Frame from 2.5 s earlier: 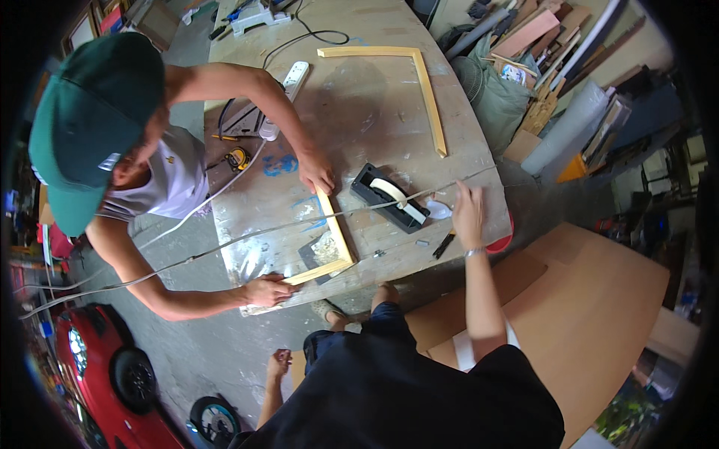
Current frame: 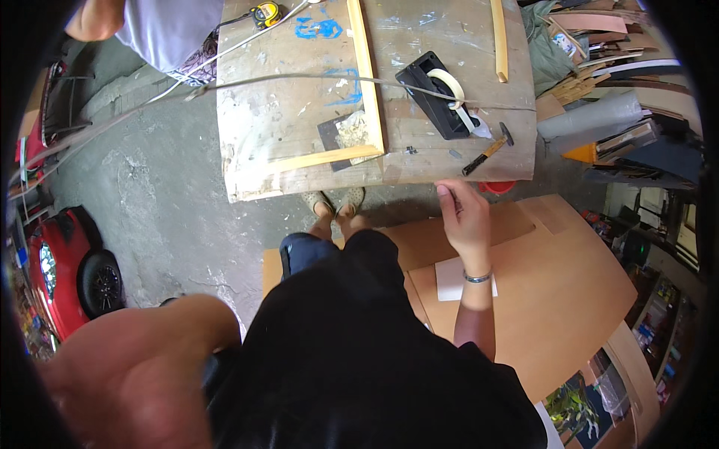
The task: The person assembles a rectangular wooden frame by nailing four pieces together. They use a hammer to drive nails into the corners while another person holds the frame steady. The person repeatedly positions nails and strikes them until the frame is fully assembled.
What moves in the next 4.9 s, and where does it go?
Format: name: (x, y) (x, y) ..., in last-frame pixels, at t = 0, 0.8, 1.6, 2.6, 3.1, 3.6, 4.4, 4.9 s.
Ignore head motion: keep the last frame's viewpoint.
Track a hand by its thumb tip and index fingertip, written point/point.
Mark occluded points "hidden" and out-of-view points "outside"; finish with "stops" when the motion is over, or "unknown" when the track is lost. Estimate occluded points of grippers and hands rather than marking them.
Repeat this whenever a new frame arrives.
hammer with worn wooden handle: (492, 149) (492, 149) (492, 149) (492, 149) (502, 146) (450, 191) (427, 162) (416, 161)
small metal nail: hidden hidden (382, 177) (369, 153) (362, 142) stops
left hand: outside/(139, 437) (340, 164)/(343, 144) (380, 180)/(379, 176) (358, 157)/(356, 152) (357, 148)/(356, 142) (340, 154)/(339, 148) (355, 147)/(356, 140) (355, 147)/(356, 141)
right hand: (443, 190)/(442, 186) (416, 164)/(417, 161) (385, 176)/(385, 171) (426, 165)/(430, 161) (490, 164)/(503, 166) (427, 210)/(425, 214) (408, 189)/(404, 194) (405, 188)/(400, 192)

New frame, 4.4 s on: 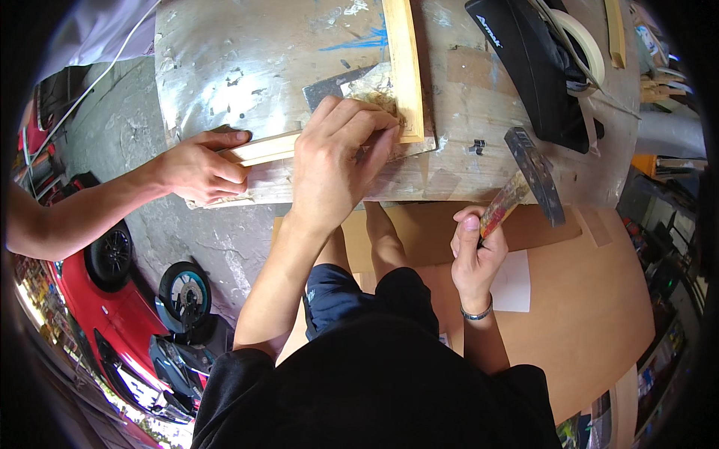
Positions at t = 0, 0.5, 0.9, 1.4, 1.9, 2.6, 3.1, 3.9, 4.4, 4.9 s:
hammer with worn wooden handle: (516, 189) (499, 187) (466, 171) (462, 164) (468, 163) (504, 160) (520, 169) stops
left hand: (386, 132)/(387, 121) (384, 132)/(387, 121) (367, 175)/(370, 171) (365, 178)/(368, 174) (365, 175)/(368, 173) (364, 175)/(370, 171) (367, 168)/(362, 165) (378, 165)/(372, 159) (376, 165)/(369, 161) (380, 137)/(378, 130)
right hand: (467, 217)/(458, 217) (464, 218)/(452, 216) (468, 226)/(433, 244) (474, 212)/(444, 238) (470, 213)/(440, 241) (499, 204)/(498, 199) (455, 119)/(409, 85) (433, 91)/(399, 84) (440, 85)/(399, 77) (477, 180)/(486, 166)

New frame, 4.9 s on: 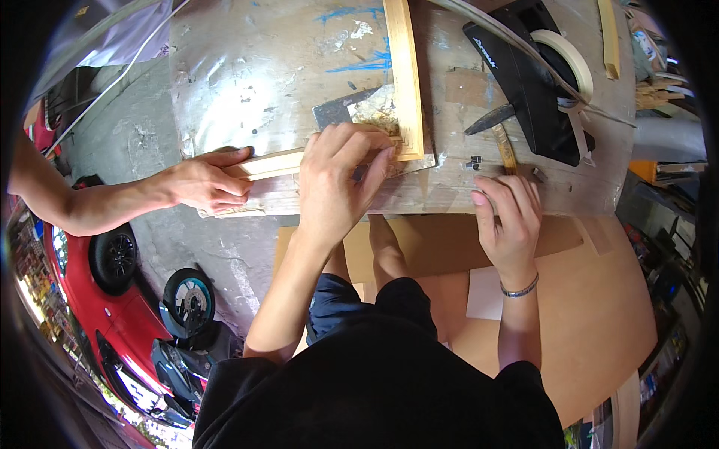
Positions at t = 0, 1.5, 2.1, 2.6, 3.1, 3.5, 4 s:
hammer with worn wooden handle: (504, 146) (513, 183) (490, 184) (454, 175) (461, 176) stops
left hand: (381, 154)/(379, 148) (390, 155)/(388, 148) (384, 148)/(388, 138) stops
right hand: (472, 193)/(480, 180) (494, 233)/(490, 213) (474, 243)/(476, 220) (460, 234)/(472, 213) (470, 230)/(482, 208) stops

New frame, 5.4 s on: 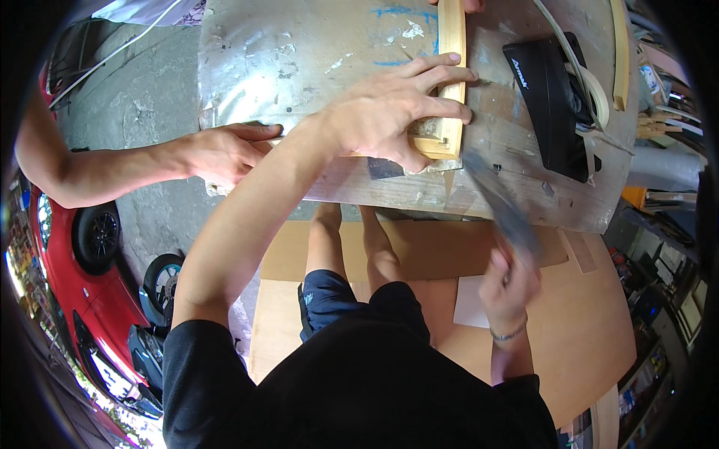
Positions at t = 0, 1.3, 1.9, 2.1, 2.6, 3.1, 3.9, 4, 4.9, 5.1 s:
hammer with worn wooden handle: (506, 213) (472, 180) (489, 180) (476, 174) (531, 199) (525, 170) (535, 175) stops
small metal nail: hidden hidden hidden hidden hidden (482, 173) (451, 219) (442, 217) (437, 189) (427, 146)
left hand: (419, 156)/(466, 121) (421, 157)/(465, 122) (421, 155)/(465, 123) (419, 154)/(465, 122) (420, 161)/(452, 124) (407, 160)/(428, 139) (452, 219)/(458, 213) (443, 217)/(449, 211) (434, 197)/(436, 185) (425, 158)/(431, 146)
right hand: (494, 244)/(508, 225) (486, 229)/(494, 214) (487, 229)/(498, 214) (484, 225)/(494, 211) (519, 239)/(529, 227) (525, 207)/(536, 194) (463, 224)/(464, 217) (455, 224)/(456, 217) (451, 185)/(449, 181) (488, 178)/(487, 173)

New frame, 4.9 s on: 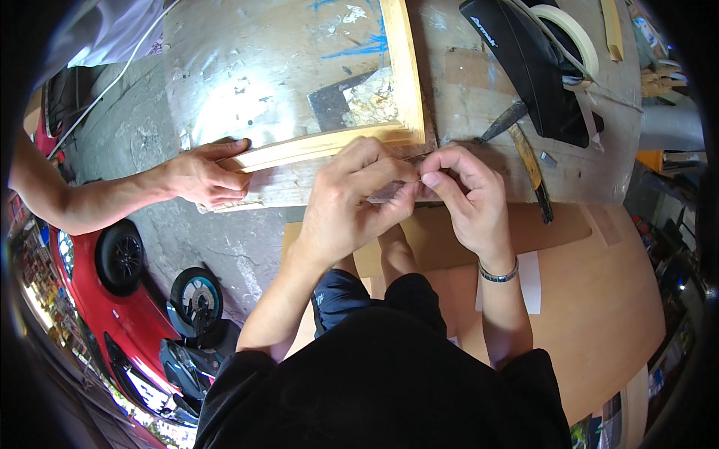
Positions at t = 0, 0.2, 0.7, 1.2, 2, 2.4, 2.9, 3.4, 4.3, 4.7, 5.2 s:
small metal nail: (419, 177) (401, 133) (404, 133) (405, 132) (404, 129) (407, 126) (409, 125) (406, 121) (408, 120) stops
left hand: (407, 188)/(406, 174) (393, 147)/(394, 132) (387, 139)/(393, 126) (389, 139)/(394, 127) (393, 133)/(390, 128) (394, 134)/(394, 132) (402, 131)/(400, 127) (398, 127)/(392, 115) stops
right hand: (426, 172)/(424, 167) (471, 158)/(470, 152) (524, 181)/(540, 168) (524, 177)/(542, 165) (485, 166)/(484, 151) (432, 142)/(421, 127) (436, 144)/(420, 125) (435, 139)/(418, 127) (431, 137)/(418, 124) (429, 139)/(416, 125) (519, 168)/(534, 158)

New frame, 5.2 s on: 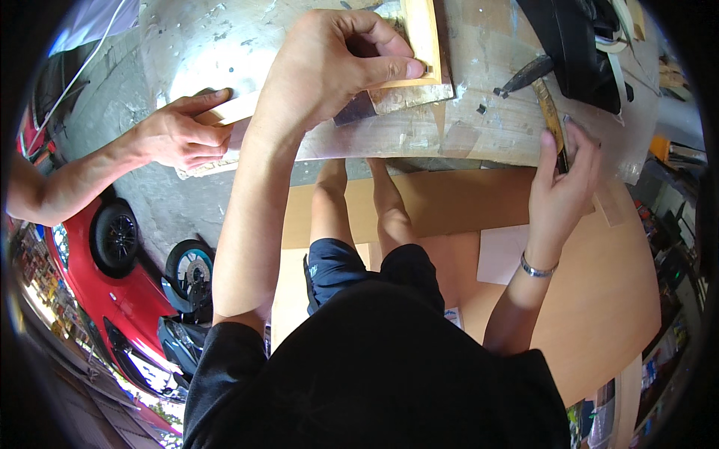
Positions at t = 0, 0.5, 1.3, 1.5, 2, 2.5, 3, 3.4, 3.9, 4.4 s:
hammer with worn wooden handle: (547, 109) (572, 140) (490, 113) (502, 119) (516, 110) (512, 120) (497, 115) (507, 115) (508, 116) (495, 114)
left hand: (418, 70)/(402, 59) (425, 72)/(406, 66) (423, 71)/(407, 64) (423, 70)/(406, 63) (421, 70)/(405, 62) (402, 82)/(413, 50) (412, 85)/(452, 20) (425, 87)/(423, 68) (405, 78)/(405, 63) (404, 80)/(412, 66)
right hand: (545, 131)/(561, 122) (544, 187)/(551, 172) (507, 189)/(520, 166) (509, 190)/(520, 165) (515, 191)/(527, 167) (511, 194)/(522, 172) (504, 188)/(517, 163) (508, 189)/(521, 167) (506, 189)/(520, 168) (495, 186)/(512, 168)

